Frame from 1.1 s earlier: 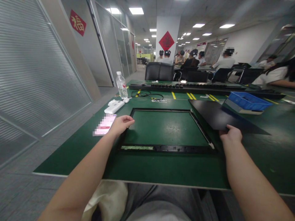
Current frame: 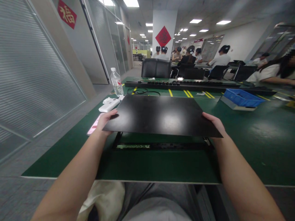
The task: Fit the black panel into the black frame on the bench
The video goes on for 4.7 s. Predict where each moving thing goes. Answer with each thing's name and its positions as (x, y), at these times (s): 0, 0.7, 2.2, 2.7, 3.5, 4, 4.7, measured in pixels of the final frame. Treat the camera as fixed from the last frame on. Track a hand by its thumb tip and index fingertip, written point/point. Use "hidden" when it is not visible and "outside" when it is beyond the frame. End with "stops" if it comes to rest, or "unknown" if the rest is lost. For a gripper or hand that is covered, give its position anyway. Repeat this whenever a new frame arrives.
black flat panel: (161, 114) (153, 115) (155, 116) (156, 117) (159, 119) stops
left hand: (118, 112)/(120, 110) (117, 112)/(118, 109) (120, 113)/(123, 105) (124, 113)/(126, 110) (126, 116)/(129, 112) stops
right hand: (201, 115)/(198, 114) (198, 120)/(196, 119) (199, 119)/(199, 119) (199, 120)/(200, 119) (200, 121)/(200, 121) (200, 121)/(199, 121) (199, 124)/(197, 123)

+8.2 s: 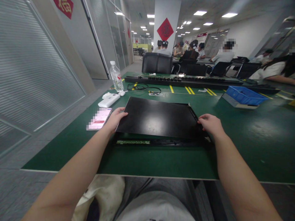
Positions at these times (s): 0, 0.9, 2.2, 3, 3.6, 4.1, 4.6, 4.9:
left hand: (128, 114)/(127, 110) (129, 116)/(129, 111) (127, 118)/(127, 118) (134, 123)/(133, 116) (137, 138)/(141, 135) (138, 138)/(141, 136) (137, 138)/(140, 139) (137, 137)/(140, 140)

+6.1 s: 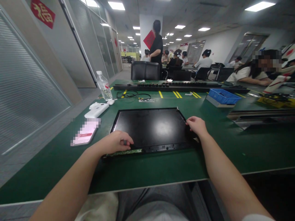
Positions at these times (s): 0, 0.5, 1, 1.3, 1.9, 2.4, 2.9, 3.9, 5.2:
black flat panel: (150, 126) (150, 126) (150, 127) (150, 127) (150, 127) (149, 123) (149, 123) (148, 123) (147, 115)
left hand: (129, 148)/(132, 146) (131, 144)/(132, 142) (115, 127)/(112, 124) (113, 130)/(110, 130) (113, 129)/(113, 131) (114, 122)/(112, 118) (115, 122)/(110, 117) (115, 123)/(117, 116) (106, 118)/(107, 107)
right hand: (188, 123)/(186, 123) (188, 123)/(186, 123) (188, 122)/(186, 122) (189, 121)/(188, 122) (188, 125)/(186, 123) (188, 125)/(187, 123) (188, 125)/(187, 124) (187, 125)/(187, 124) (189, 114)/(187, 113)

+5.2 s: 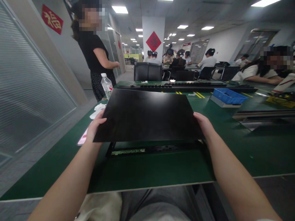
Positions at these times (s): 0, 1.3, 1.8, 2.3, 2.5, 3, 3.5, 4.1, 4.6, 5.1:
black flat panel: (149, 115) (203, 109) (207, 111) (211, 113) stops
left hand: (110, 118)/(111, 108) (126, 132)/(126, 128) stops
right hand: (192, 114)/(190, 113) (211, 115)/(215, 116) unknown

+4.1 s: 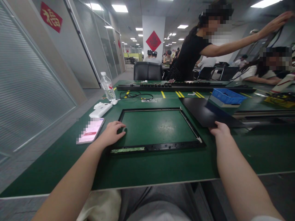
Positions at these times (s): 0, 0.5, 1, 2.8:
black flat panel: (209, 112) (210, 112) (209, 112) (199, 105)
left hand: (126, 132)/(126, 128) (126, 132)/(126, 128) (126, 132)/(126, 128) (130, 133)/(132, 129)
right hand: (214, 122)/(215, 117) (214, 122)/(215, 117) (214, 122)/(215, 117) (213, 114)/(216, 112)

